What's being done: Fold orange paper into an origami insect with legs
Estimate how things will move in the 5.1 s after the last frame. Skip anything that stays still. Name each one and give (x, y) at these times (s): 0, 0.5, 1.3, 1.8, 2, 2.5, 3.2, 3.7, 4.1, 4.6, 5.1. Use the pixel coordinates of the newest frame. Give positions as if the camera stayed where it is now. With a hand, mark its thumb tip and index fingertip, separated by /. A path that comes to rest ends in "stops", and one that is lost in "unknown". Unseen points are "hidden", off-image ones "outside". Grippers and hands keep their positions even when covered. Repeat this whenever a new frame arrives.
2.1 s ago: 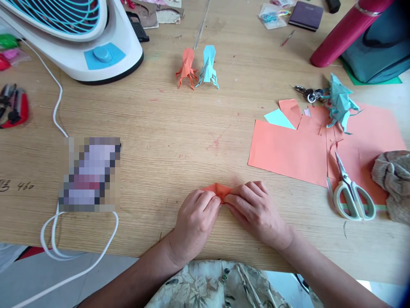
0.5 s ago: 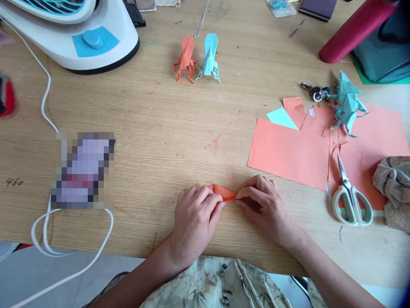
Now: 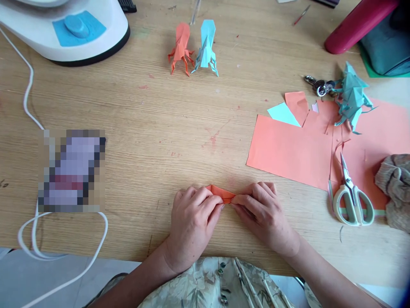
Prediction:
partly folded orange paper: (220, 192) (221, 193) (222, 193) (223, 193) (223, 194) (223, 193) (233, 198) (238, 198) stops
left hand: (220, 201)/(221, 205) (223, 200)/(220, 205) (223, 199)/(221, 205) (223, 199)/(220, 206) (223, 200)/(220, 207) (224, 199)/(219, 206) (230, 201)/(232, 204) (233, 198)/(234, 202) (231, 200)/(231, 204) (230, 199)/(230, 203) (227, 199)/(228, 202)
right hand: (237, 202)/(234, 206) (242, 199)/(240, 203) (239, 199)/(238, 204) (243, 199)/(241, 203) (248, 203)/(243, 203) (248, 217)/(232, 205) (245, 201)/(240, 204) (249, 202)/(243, 205) (244, 198)/(242, 204) (243, 197)/(243, 205) (240, 198)/(242, 205)

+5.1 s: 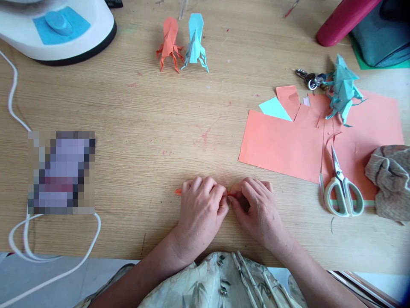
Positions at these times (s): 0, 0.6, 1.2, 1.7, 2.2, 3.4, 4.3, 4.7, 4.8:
partly folded orange paper: (229, 193) (228, 193) (211, 191) (212, 190) (211, 191) (213, 189) (210, 190) stops
left hand: (220, 195)/(221, 199) (221, 194)/(221, 198) (209, 201)/(209, 205) (205, 197)/(205, 202) (206, 199)/(206, 205) (205, 196)/(202, 201) (207, 195)/(203, 199) (201, 197)/(202, 201) (198, 198)/(201, 202)
right hand: (232, 194)/(234, 200) (233, 194)/(233, 196) (234, 196)/(234, 198) (234, 195)/(231, 200) (231, 197)/(228, 201) (234, 195)/(235, 200) (228, 195)/(224, 203) (221, 199)/(216, 207) (219, 199)/(215, 207)

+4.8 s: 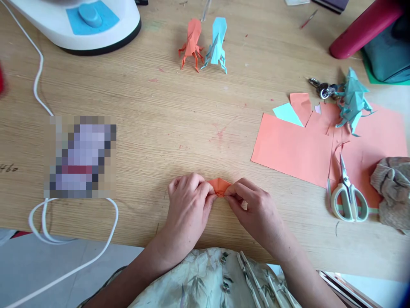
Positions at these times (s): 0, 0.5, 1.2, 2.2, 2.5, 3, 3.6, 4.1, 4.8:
partly folded orange paper: (219, 187) (218, 184) (214, 186) stops
left hand: (209, 193)/(212, 197) (212, 194)/(210, 198) (208, 194)/(206, 197) (209, 214)/(213, 196) (209, 216)/(214, 198) (207, 217)/(209, 199) (203, 217)/(206, 200) (201, 217)/(206, 199) (204, 216)/(211, 198)
right hand: (231, 195)/(227, 202) (224, 194)/(228, 200) (223, 192)/(228, 199) (220, 190)/(226, 197) (222, 190)/(226, 198) (222, 191)/(226, 198) (222, 189)/(225, 196) (222, 189)/(223, 194) (223, 191)/(226, 198)

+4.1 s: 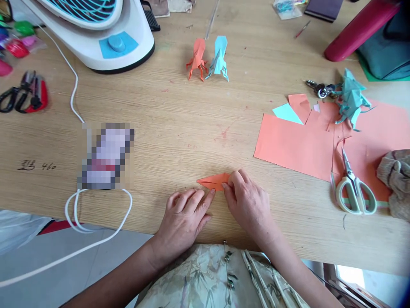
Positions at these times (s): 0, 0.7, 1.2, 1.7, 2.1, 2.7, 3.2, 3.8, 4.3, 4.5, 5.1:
partly folded orange paper: (217, 181) (219, 180) (221, 180) (222, 178) (222, 179) (222, 180) (223, 179) (226, 180) (223, 190) (227, 189) (235, 201)
left hand: (208, 209)/(213, 192) (212, 208)/(218, 191) (216, 205)/(223, 188) (217, 203)/(223, 189) (217, 203)/(224, 189) (218, 205)/(225, 189) (218, 206)/(226, 188) (212, 202)/(220, 189) (212, 187)/(212, 181) (220, 188)/(221, 185) (227, 201)/(235, 201)
right hand: (228, 183)/(229, 187) (229, 185)/(232, 190) (234, 175)/(230, 174) (238, 196)/(227, 190) (240, 202)/(228, 192) (239, 204)/(227, 190) (243, 205)/(230, 191) (243, 191)/(233, 182) (233, 199)/(229, 190) (232, 201)/(228, 192) (244, 204)/(238, 194)

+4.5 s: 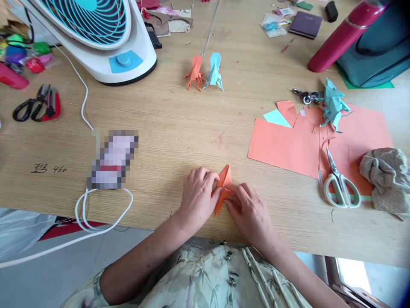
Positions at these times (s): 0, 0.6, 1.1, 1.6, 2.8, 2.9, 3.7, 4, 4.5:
partly folded orange paper: (224, 187) (231, 198) (224, 201) (224, 194) (215, 197) (214, 197) (222, 197) stops
left hand: (217, 187)/(218, 184) (223, 198)/(231, 198) (220, 210)/(225, 197) (218, 194)/(222, 192) (193, 210)/(207, 200) (198, 210)/(210, 200) (218, 204)/(220, 202) stops
right hand: (229, 198)/(225, 190) (239, 200)/(233, 191) (232, 208)/(225, 200) (229, 200)/(223, 190) (228, 210)/(217, 208) (228, 210)/(217, 207) (231, 206)/(224, 206) (233, 207)/(228, 207) (229, 208)/(222, 198)

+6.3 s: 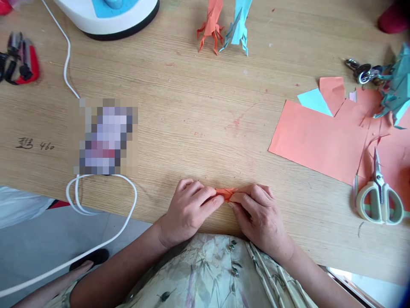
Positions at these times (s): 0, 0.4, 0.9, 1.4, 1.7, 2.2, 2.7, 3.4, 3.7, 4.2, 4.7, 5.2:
left hand: (218, 201)/(224, 198) (222, 199)/(225, 199) (223, 197)/(223, 199) (221, 195)/(219, 198) (217, 196)/(215, 198) (210, 195)/(212, 199) (206, 194)/(210, 197) (206, 195)/(210, 196) (205, 196)/(211, 196) (208, 193)/(207, 197) (206, 191)/(206, 197) (202, 192)/(205, 194)

